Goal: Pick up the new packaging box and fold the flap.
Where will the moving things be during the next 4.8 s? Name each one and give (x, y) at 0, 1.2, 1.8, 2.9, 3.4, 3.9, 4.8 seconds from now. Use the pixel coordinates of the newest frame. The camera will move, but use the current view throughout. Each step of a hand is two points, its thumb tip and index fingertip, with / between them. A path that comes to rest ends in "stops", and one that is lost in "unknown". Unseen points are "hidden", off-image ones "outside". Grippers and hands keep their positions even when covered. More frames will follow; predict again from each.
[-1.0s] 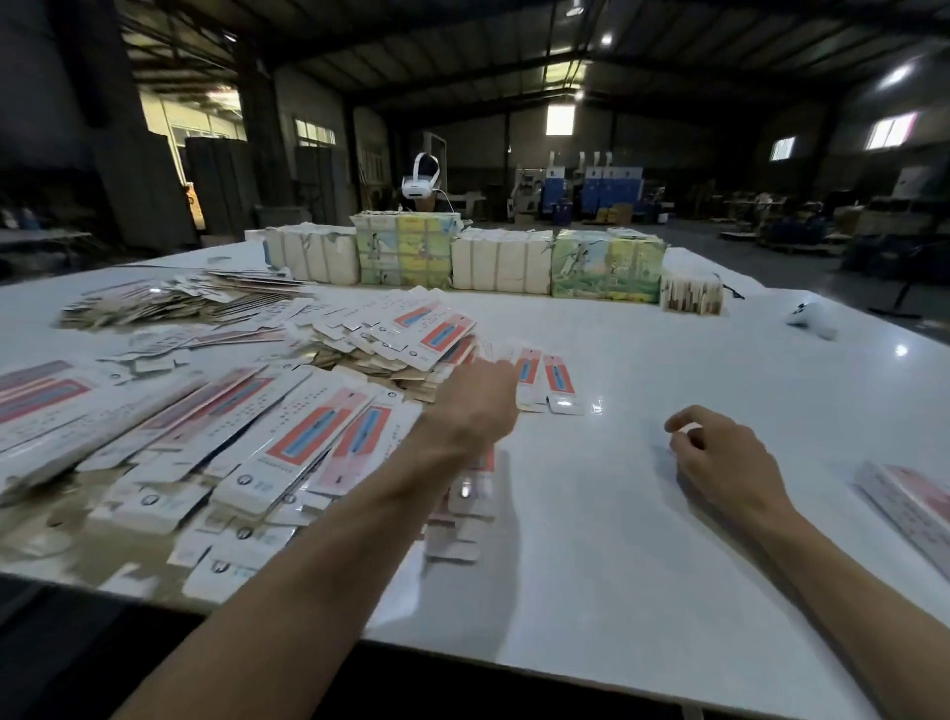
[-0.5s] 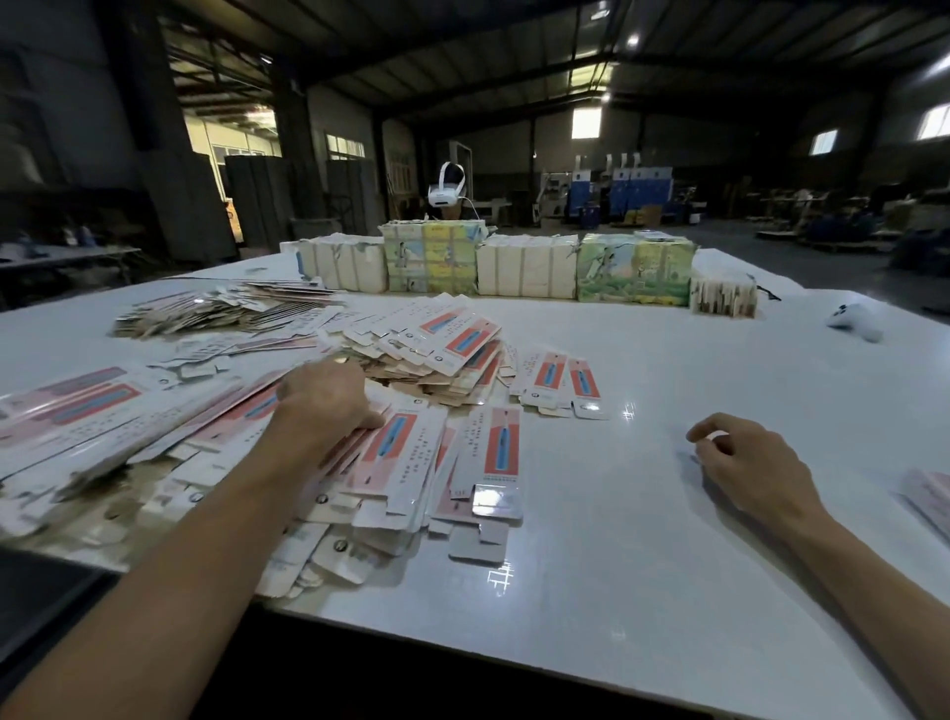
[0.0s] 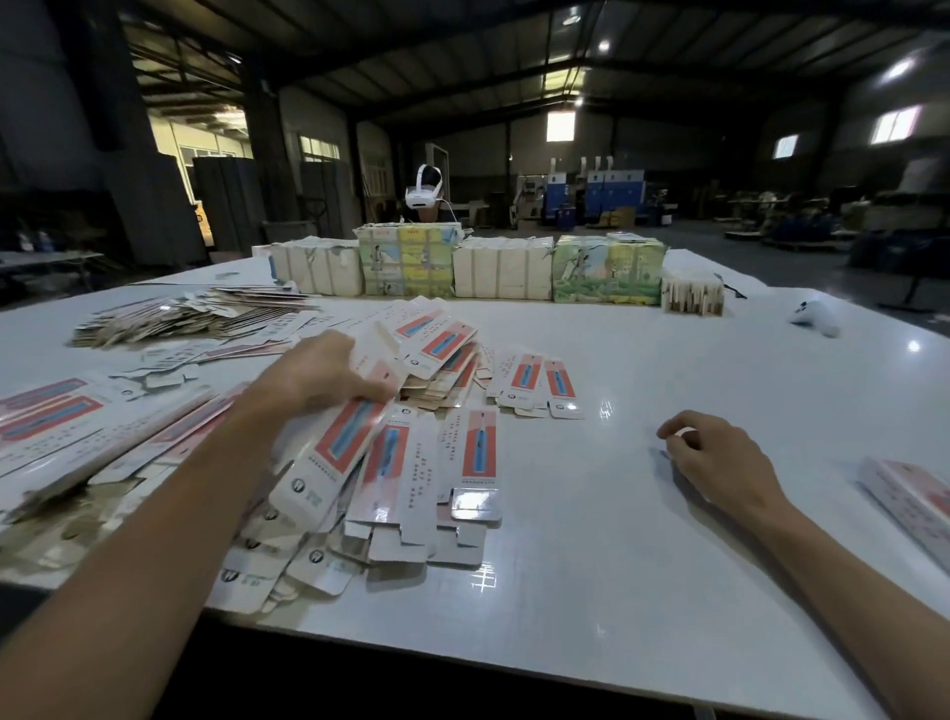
white packaging box with red and blue print: (341, 435) (618, 480) (620, 471) (639, 484) (639, 489) (640, 493) (654, 473)
left hand: (398, 395)/(366, 383) (612, 382)/(644, 432) (606, 386)/(645, 424) (700, 461)/(657, 394) (700, 471)/(661, 397) (702, 476)/(659, 376) (674, 409)/(648, 406)
right hand: (676, 443)/(660, 440) (643, 399)/(639, 398) (651, 392)/(651, 378) (692, 396)/(677, 385) (689, 392)/(678, 397) (694, 392)/(677, 394) (666, 403)/(667, 374)

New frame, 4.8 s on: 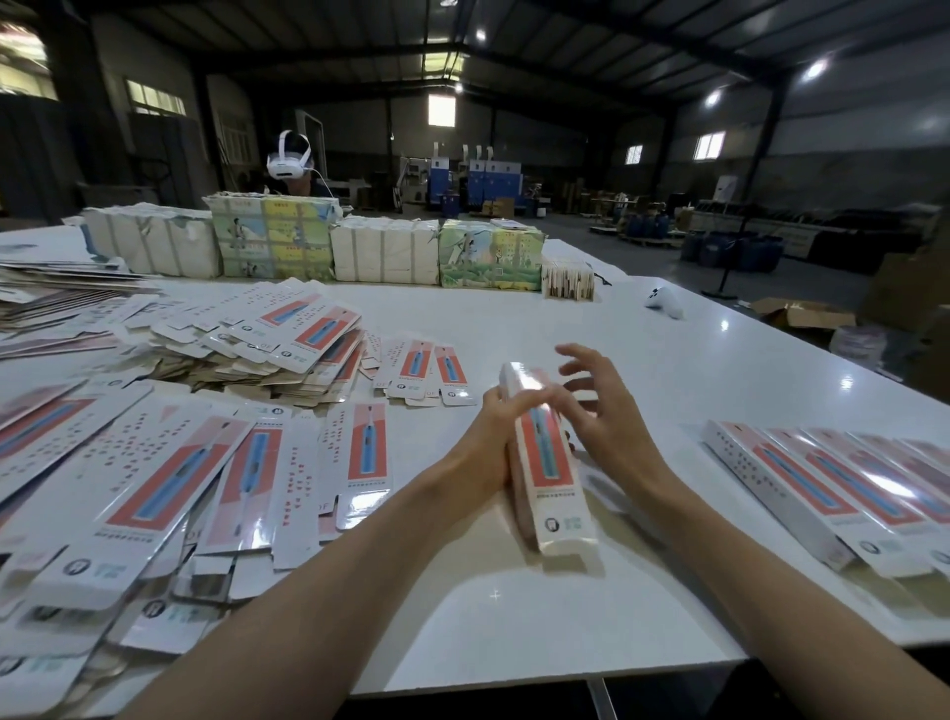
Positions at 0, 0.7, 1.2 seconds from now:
white packaging box with red and blue print: (545, 456) (610, 417) (735, 459)
left hand: (560, 391)/(536, 389) (527, 435)/(536, 431) (518, 434)/(532, 431)
right hand: (552, 386)/(553, 357) (577, 422)/(584, 377) (711, 464)/(720, 428)

